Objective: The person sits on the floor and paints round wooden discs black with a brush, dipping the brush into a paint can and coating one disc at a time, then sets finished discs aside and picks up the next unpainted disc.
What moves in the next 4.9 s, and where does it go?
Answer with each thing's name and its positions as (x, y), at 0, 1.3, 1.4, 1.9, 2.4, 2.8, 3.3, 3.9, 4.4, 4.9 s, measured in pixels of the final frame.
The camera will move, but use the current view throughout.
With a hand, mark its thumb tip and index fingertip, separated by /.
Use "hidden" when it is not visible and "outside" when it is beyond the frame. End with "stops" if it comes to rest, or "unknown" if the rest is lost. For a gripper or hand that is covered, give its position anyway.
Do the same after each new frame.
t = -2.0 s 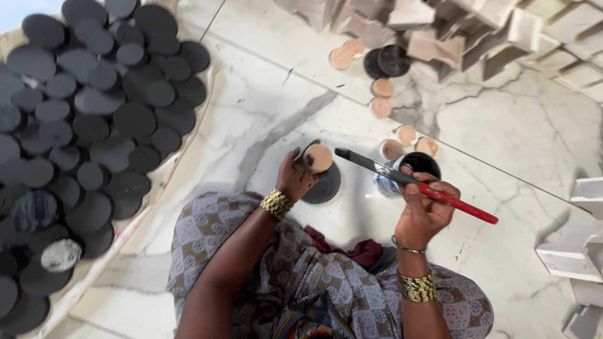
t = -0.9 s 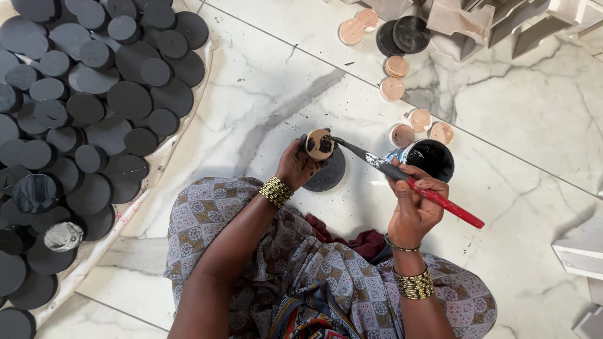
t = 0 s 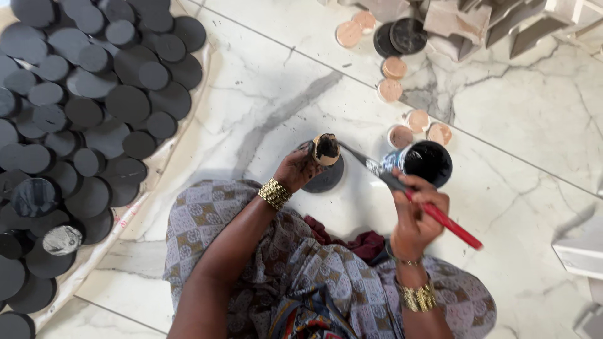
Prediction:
paintbrush with red and black handle: (409, 192) (408, 189) (414, 184) (406, 190) (413, 187) (396, 193) (396, 200) (408, 193) (420, 197) (401, 197)
right hand: (393, 194)/(412, 195) (402, 189)/(421, 189) (409, 183)/(427, 185) (403, 189)/(419, 187) (401, 183)/(422, 185) (387, 190)/(407, 193) (380, 194)/(399, 194) (404, 190)/(422, 190) (405, 193)/(427, 196) (388, 194)/(408, 194)

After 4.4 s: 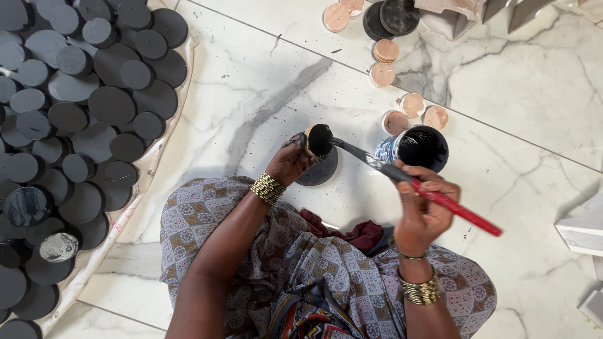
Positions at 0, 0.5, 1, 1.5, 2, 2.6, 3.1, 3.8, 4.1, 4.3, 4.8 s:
paintbrush with red and black handle: (416, 186) (396, 186) (468, 179) (436, 163) (489, 178) (418, 175) (416, 184) (406, 184) (414, 179) (410, 188) (430, 190)
small round wooden disc: (319, 140) (320, 145) (307, 140) (312, 140) (324, 141) (326, 142) (324, 138) (326, 142) (327, 145) (324, 140) (324, 139)
left hand: (299, 140)/(310, 139) (302, 144)/(312, 139) (290, 141)/(302, 135) (297, 143)/(308, 133) (309, 144)/(321, 132) (311, 143)/(325, 131) (307, 139)/(320, 131) (308, 143)/(320, 135) (309, 145)/(319, 145) (305, 139)/(314, 147) (304, 139)/(314, 144)
right hand: (400, 183)/(423, 185) (383, 184)/(402, 183) (454, 171)/(468, 176) (426, 162)/(436, 161) (504, 179)/(525, 181) (412, 171)/(437, 170) (402, 180)/(427, 181) (394, 183)/(419, 180) (403, 179)/(431, 178) (399, 185)/(427, 180) (417, 183)/(443, 188)

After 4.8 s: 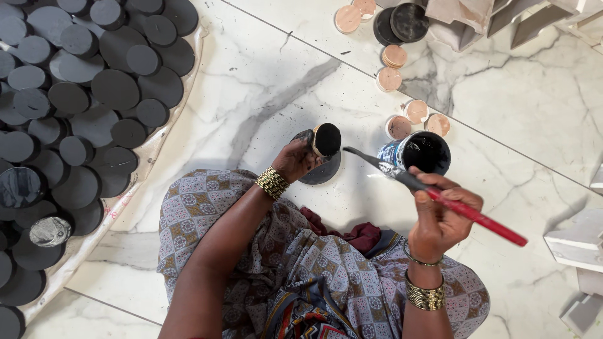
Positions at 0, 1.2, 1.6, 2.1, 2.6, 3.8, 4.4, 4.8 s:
paintbrush with red and black handle: (432, 194) (420, 187) (414, 188) (410, 196) (408, 190) (408, 202) (436, 180) (401, 183)
small round wooden disc: (327, 139) (329, 146) (326, 142) (325, 142) (329, 144) (322, 138) (327, 141) (332, 151)
left hand: (306, 137)/(316, 143) (311, 144)/(323, 143) (306, 140)/(317, 146) (307, 141)/(317, 141) (310, 142)/(317, 148) (302, 136)/(313, 142) (318, 150)/(324, 132) (330, 170)/(327, 132)
right hand: (420, 187)/(446, 193) (407, 182)/(434, 183) (405, 186)/(433, 187) (393, 192)/(420, 193) (396, 190)/(423, 188) (395, 199)/(419, 198) (431, 177)/(458, 180) (388, 180)/(411, 180)

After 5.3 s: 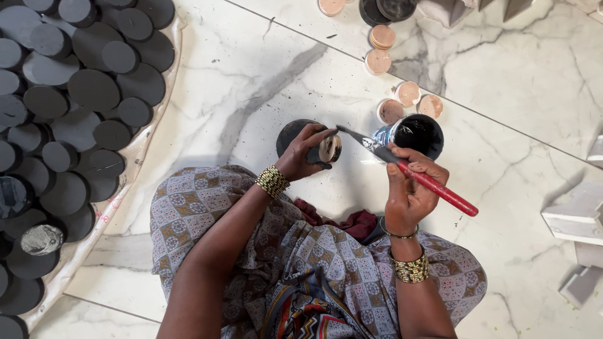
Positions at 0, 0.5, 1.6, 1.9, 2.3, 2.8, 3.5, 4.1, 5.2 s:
paintbrush with red and black handle: (406, 169) (408, 180) (400, 176) (432, 185) (488, 170) (435, 142) (446, 153) (405, 178) (400, 170)
small round wooden disc: (330, 149) (327, 141) (325, 138) (321, 133) (313, 130) (295, 138) (327, 136) stops
left hand: (330, 169)/(334, 128) (328, 160)/(330, 123) (321, 160)/(317, 120) (320, 155)/(315, 114) (310, 142)/(308, 116) (296, 151)/(295, 124) (323, 155)/(324, 117) (318, 153)/(321, 114) (324, 159)/(320, 119)
right hand: (391, 164)/(416, 165) (390, 176)/(412, 174) (383, 174)/(406, 174) (418, 178)/(442, 182) (476, 161)/(504, 168) (429, 139)/(445, 136) (449, 153)/(476, 150) (392, 171)/(418, 174) (382, 166)/(406, 168)

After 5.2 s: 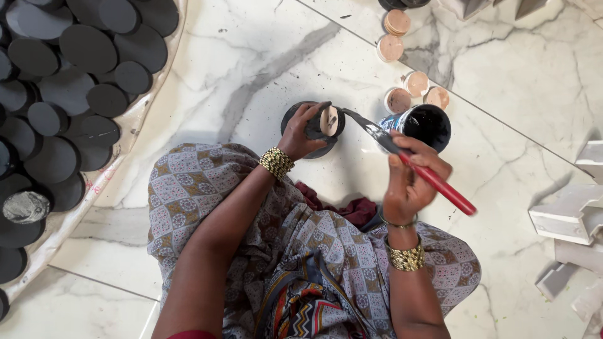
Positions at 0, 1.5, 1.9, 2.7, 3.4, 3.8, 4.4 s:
paintbrush with red and black handle: (409, 159) (415, 161) (424, 162) (405, 171) (406, 164) stops
right hand: (391, 154)/(415, 157) (402, 155)/(429, 158) (410, 155)/(437, 161) (389, 166)/(413, 164) (388, 160)/(411, 161) stops

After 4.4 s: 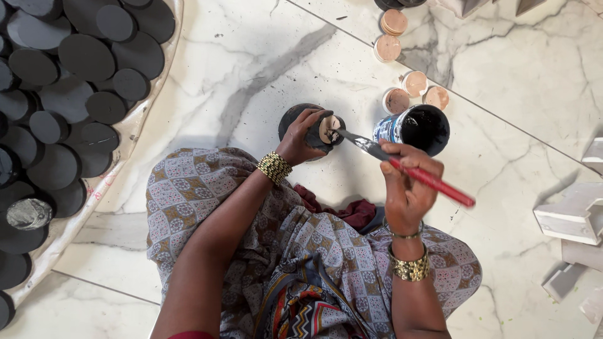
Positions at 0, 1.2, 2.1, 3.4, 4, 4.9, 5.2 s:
paintbrush with red and black handle: (402, 165) (491, 170) (499, 164) (424, 152) (413, 155) (414, 160) (426, 161)
small round wooden disc: (331, 130) (322, 122) (318, 126) (337, 136) (333, 134) (330, 131) (325, 118)
left hand: (324, 155)/(328, 111) (313, 127)/(313, 104) (311, 131)/(312, 115) (330, 163)/(336, 116) (329, 160)/(336, 114) (327, 157)/(331, 111) (321, 137)/(317, 107)
right hand: (383, 162)/(406, 159) (480, 160)/(514, 167) (495, 154)/(526, 162) (406, 146)/(436, 148) (395, 151)/(424, 150) (395, 154)/(421, 155) (407, 155)/(436, 157)

